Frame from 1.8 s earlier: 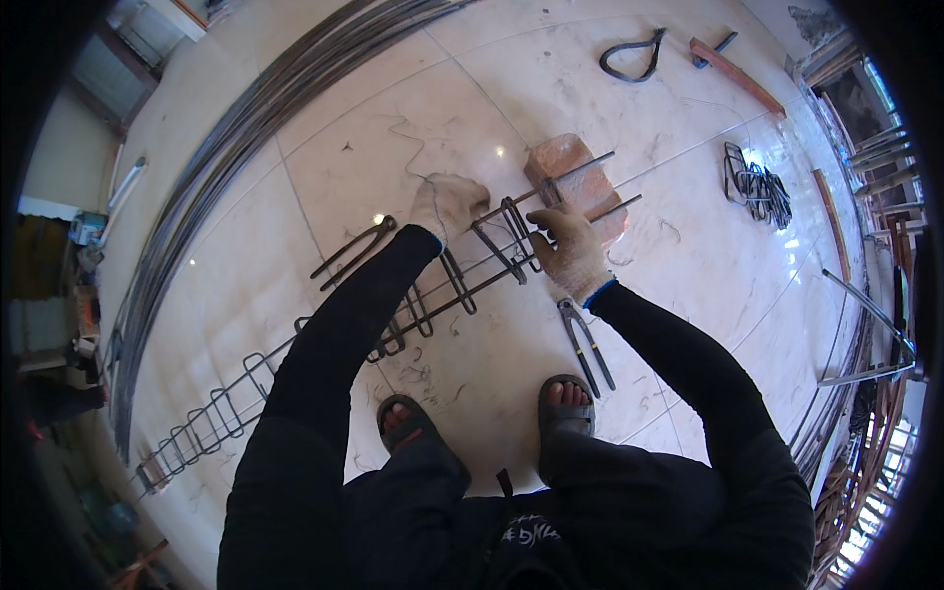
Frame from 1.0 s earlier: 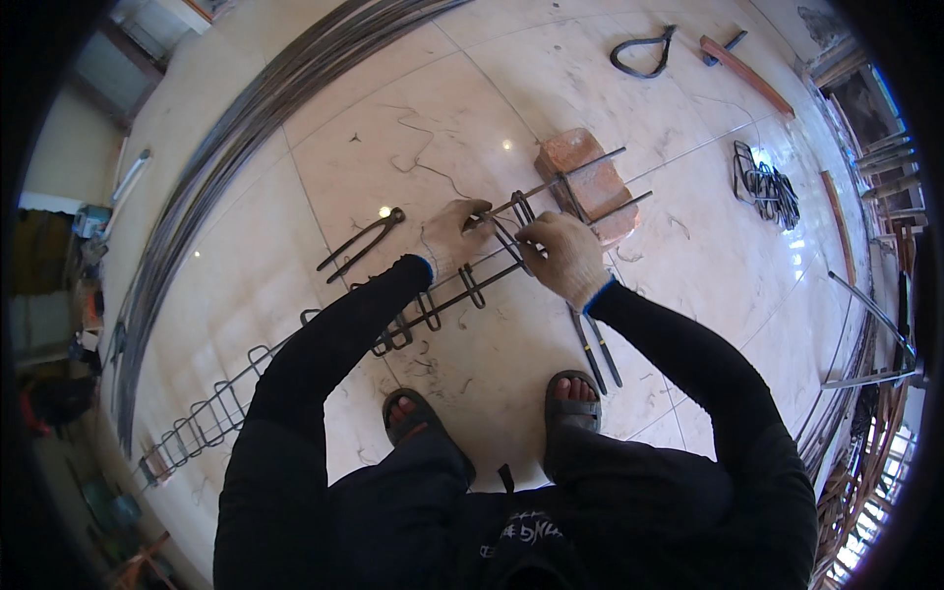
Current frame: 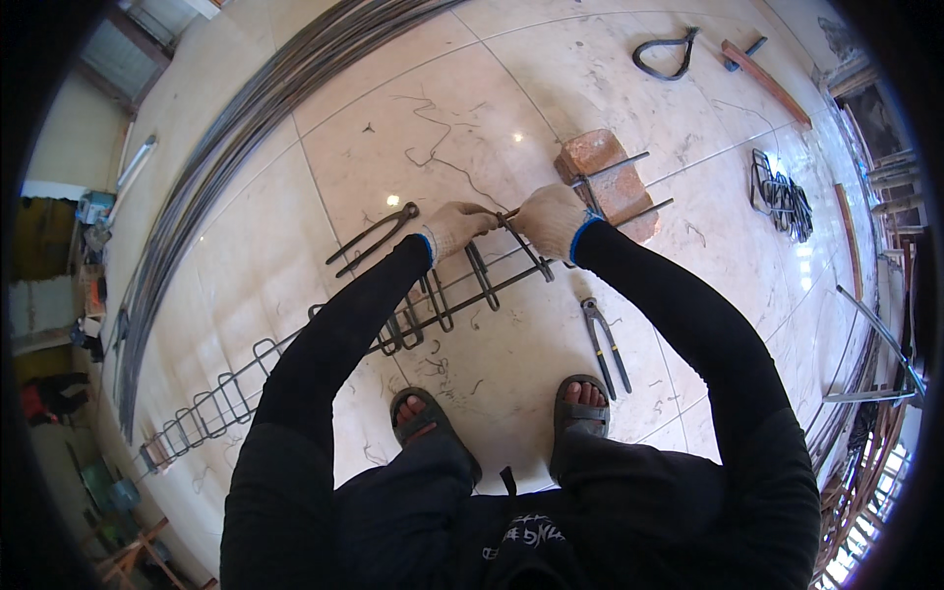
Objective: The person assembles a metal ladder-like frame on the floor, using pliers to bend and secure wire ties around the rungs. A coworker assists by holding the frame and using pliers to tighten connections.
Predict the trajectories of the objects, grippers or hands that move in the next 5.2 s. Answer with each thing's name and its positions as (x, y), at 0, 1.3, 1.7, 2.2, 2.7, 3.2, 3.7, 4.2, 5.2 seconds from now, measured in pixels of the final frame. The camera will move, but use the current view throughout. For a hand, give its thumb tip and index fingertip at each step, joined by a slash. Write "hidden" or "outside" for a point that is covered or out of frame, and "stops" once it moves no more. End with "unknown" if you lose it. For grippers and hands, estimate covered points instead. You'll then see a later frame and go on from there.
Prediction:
pair of rectangular steel stirrups: (529, 248) (523, 253) (525, 249) (523, 249) (522, 246) (508, 234) (511, 228) (515, 229) (521, 220)
left hand: (494, 219)/(494, 221) (498, 210)/(484, 206) (495, 216)/(491, 208) (488, 248)/(494, 241) (497, 259)/(493, 245) (498, 220)/(493, 226) (501, 230)/(494, 226) (500, 227)/(501, 242) (498, 225)/(501, 232)
right hand: (533, 229)/(535, 232) (512, 213)/(520, 216) (526, 213)/(523, 199) (530, 218)/(530, 210) (530, 229)/(530, 214) (526, 243)/(521, 234) (516, 262)/(506, 246) (539, 239)/(531, 226) (516, 255)/(521, 239)

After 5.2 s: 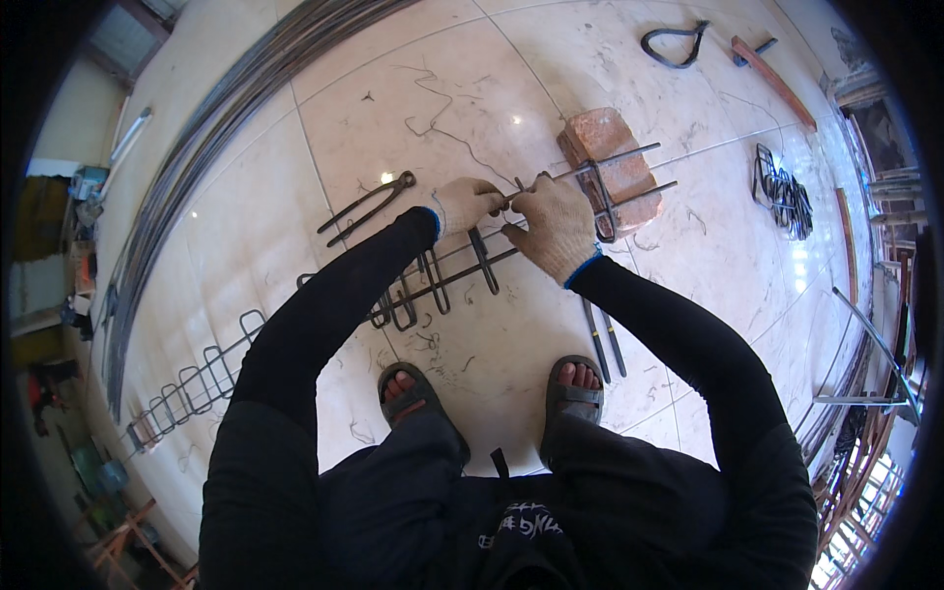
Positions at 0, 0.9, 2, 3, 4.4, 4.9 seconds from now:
long rebar frame with stirrups: (417, 285) (417, 281) (412, 280) (430, 281) (410, 265) (410, 265)
pair of rectangular steel stirrups: (521, 195) (539, 220) (528, 193) (517, 195) (538, 197) (565, 221)
left hand: (497, 199)/(499, 207) (507, 191)/(506, 205) (510, 209)/(510, 208) (505, 201)/(492, 192) (447, 139)/(434, 131) (573, 219)/(551, 149)
right hand: (514, 229)/(520, 213) (526, 190)/(535, 192) (530, 222)/(538, 216) (511, 207)/(520, 210) (536, 212)/(538, 204) (611, 253)/(623, 243)

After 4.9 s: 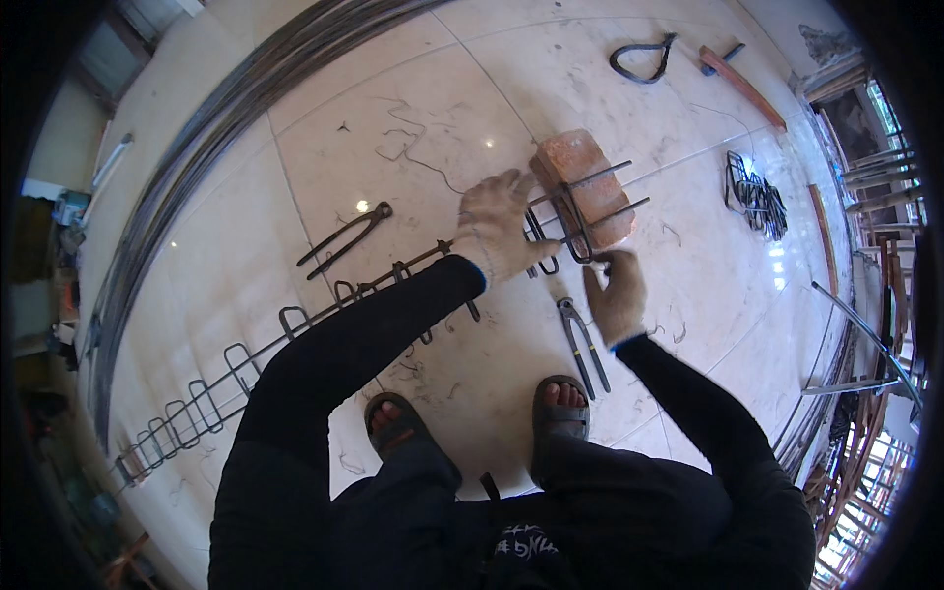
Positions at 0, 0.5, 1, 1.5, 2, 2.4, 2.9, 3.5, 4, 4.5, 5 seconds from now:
long rebar frame with stirrups: (386, 292) (402, 283) (233, 396) (279, 367) (375, 276) (388, 265) (366, 275) (360, 292) (363, 293) stops
pincers with yellow-marked handles: (581, 344) (579, 322) (611, 288) (611, 233) (605, 160) (568, 145) (511, 145) (490, 117) (517, 143) (537, 152) (586, 168)
pair of rectangular steel stirrups: (540, 243) (545, 249) (536, 243) (527, 236) (516, 228) (511, 223) (507, 224) (513, 231) stops
left hand: (547, 240)/(522, 172) (554, 241)/(527, 192) (581, 247)/(553, 189) (569, 255)/(548, 205) (537, 256)/(514, 201) (531, 259)/(514, 202) (532, 251)/(513, 204) (540, 253)/(518, 207) (549, 267)/(523, 201) (551, 280)/(526, 201) (545, 278)/(523, 196)
right hand: (587, 271)/(598, 260) (589, 360)/(600, 342) (615, 327)/(605, 311) (728, 250)/(717, 221) (673, 155)/(661, 159) (632, 133)/(613, 132) (567, 113)/(566, 100) (569, 123)/(555, 121) (579, 125)/(576, 115) (595, 124)/(601, 123) (650, 164)/(650, 162)

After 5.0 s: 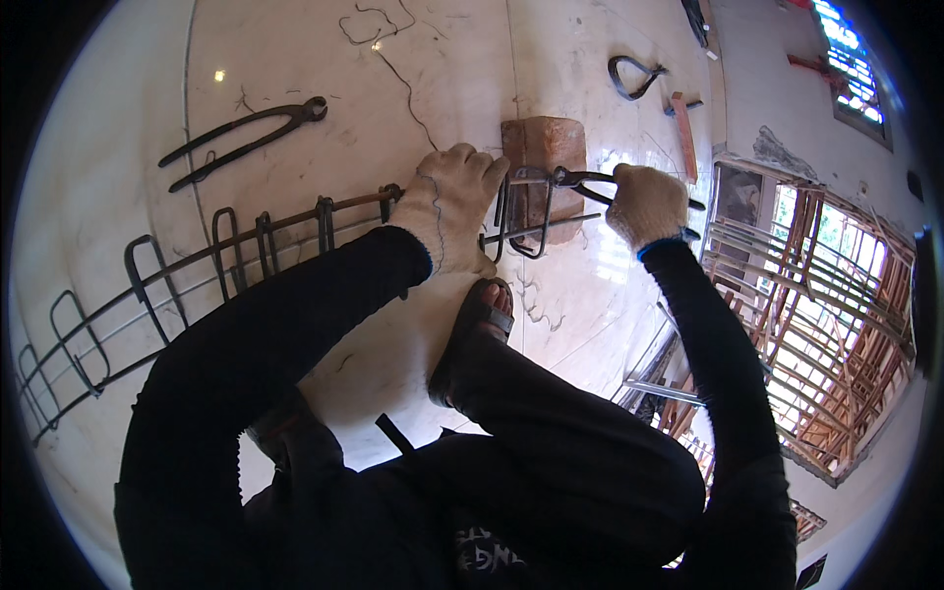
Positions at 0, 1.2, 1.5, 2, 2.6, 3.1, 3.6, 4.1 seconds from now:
long rebar frame with stirrups: (280, 243) (304, 245) (314, 254) (290, 296) (327, 267) (347, 269) (375, 268) (375, 268)
pincers with yellow-marked handles: (599, 186) (556, 244) (557, 253) (514, 306) (556, 319) stops
pair of rectangular steel stirrups: (499, 218) (527, 234) (550, 240) stops
rectangular steel stirrup: (529, 212) (529, 212) (529, 212) (529, 212) (527, 211) (514, 211) (511, 214) (506, 209)
left hand: (486, 261)/(493, 161) (457, 256)/(471, 163) (461, 243)/(474, 157) (380, 218)/(361, 198) (405, 191)/(365, 183) (418, 181)/(386, 164) (510, 165)/(484, 160) (506, 160)/(488, 174)
right hand: (623, 192)/(621, 189) (558, 282)/(566, 243) (546, 290)/(549, 258) (518, 316)/(514, 299) (532, 213)/(539, 187) (522, 201)/(511, 197) (524, 191)/(541, 206) (517, 206)/(503, 211)

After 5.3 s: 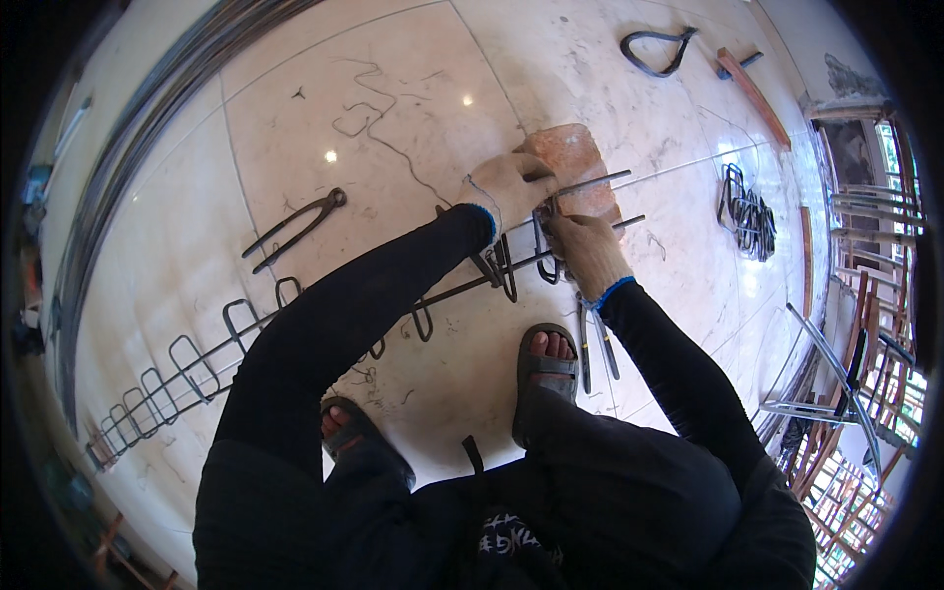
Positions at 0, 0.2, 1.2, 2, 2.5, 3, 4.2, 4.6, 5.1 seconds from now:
long rebar frame with stirrups: (386, 317) (386, 317) (386, 317) (386, 317) (386, 317) (386, 317) (386, 317) (281, 334) (284, 335)
pair of rectangular steel stirrups: (497, 267) (497, 267) (497, 267) (497, 267) (497, 267) (497, 267) (497, 267) (497, 267) (456, 247)
rectangular steel stirrup: (546, 243) (547, 243) (545, 245) (521, 245) (519, 244) (516, 241) (512, 233) (512, 233) (520, 219)
left hand: (556, 183)/(545, 180) (553, 179)/(539, 179) (535, 196)/(527, 190) (541, 225)/(538, 218) (533, 236)/(534, 210) (529, 232)/(532, 203) (451, 191)/(446, 169) (260, 315)/(242, 289) (313, 358)/(282, 287)
right hand: (553, 227)/(551, 240) (552, 217)/(550, 243) (549, 222)/(542, 232) (551, 214)/(553, 203) (541, 213)/(547, 205) (534, 215)/(529, 210) (657, 221)/(674, 199) (509, 265)/(498, 206) (496, 275)/(446, 210)

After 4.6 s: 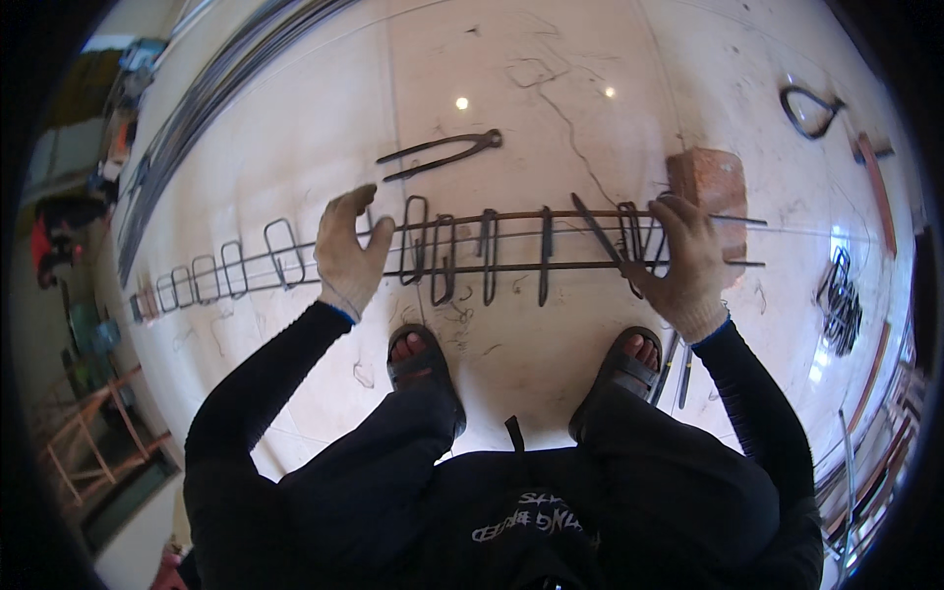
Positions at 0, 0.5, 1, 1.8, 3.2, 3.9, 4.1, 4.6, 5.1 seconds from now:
long rebar frame with stirrups: (420, 245) (397, 250) (403, 245) (433, 232) (356, 232) (371, 233) (371, 231) (369, 229) (330, 255)
pair of rectangular steel stirrups: (614, 242) (612, 226) (624, 227) (728, 182) hidden (700, 324) stops
rectangular steel stirrup: (649, 236) (662, 225) (675, 214) (728, 219) hidden hidden hidden hidden hidden
left hand: (387, 220)/(377, 190) (420, 279)/(415, 202) (415, 252)/(402, 183) (391, 243)/(384, 169) (430, 250)/(420, 240) (449, 255)/(448, 246) (452, 255)/(442, 248) (348, 227)/(371, 226) (361, 248)/(384, 248)
right hand: (642, 263)/(656, 206) (624, 267)/(603, 189) (625, 244)/(662, 218) (755, 197)/(765, 184) (692, 264)/(692, 239) (591, 238)/(584, 222) (587, 236)/(580, 218) (577, 175)/(562, 156) (581, 163)/(585, 146)

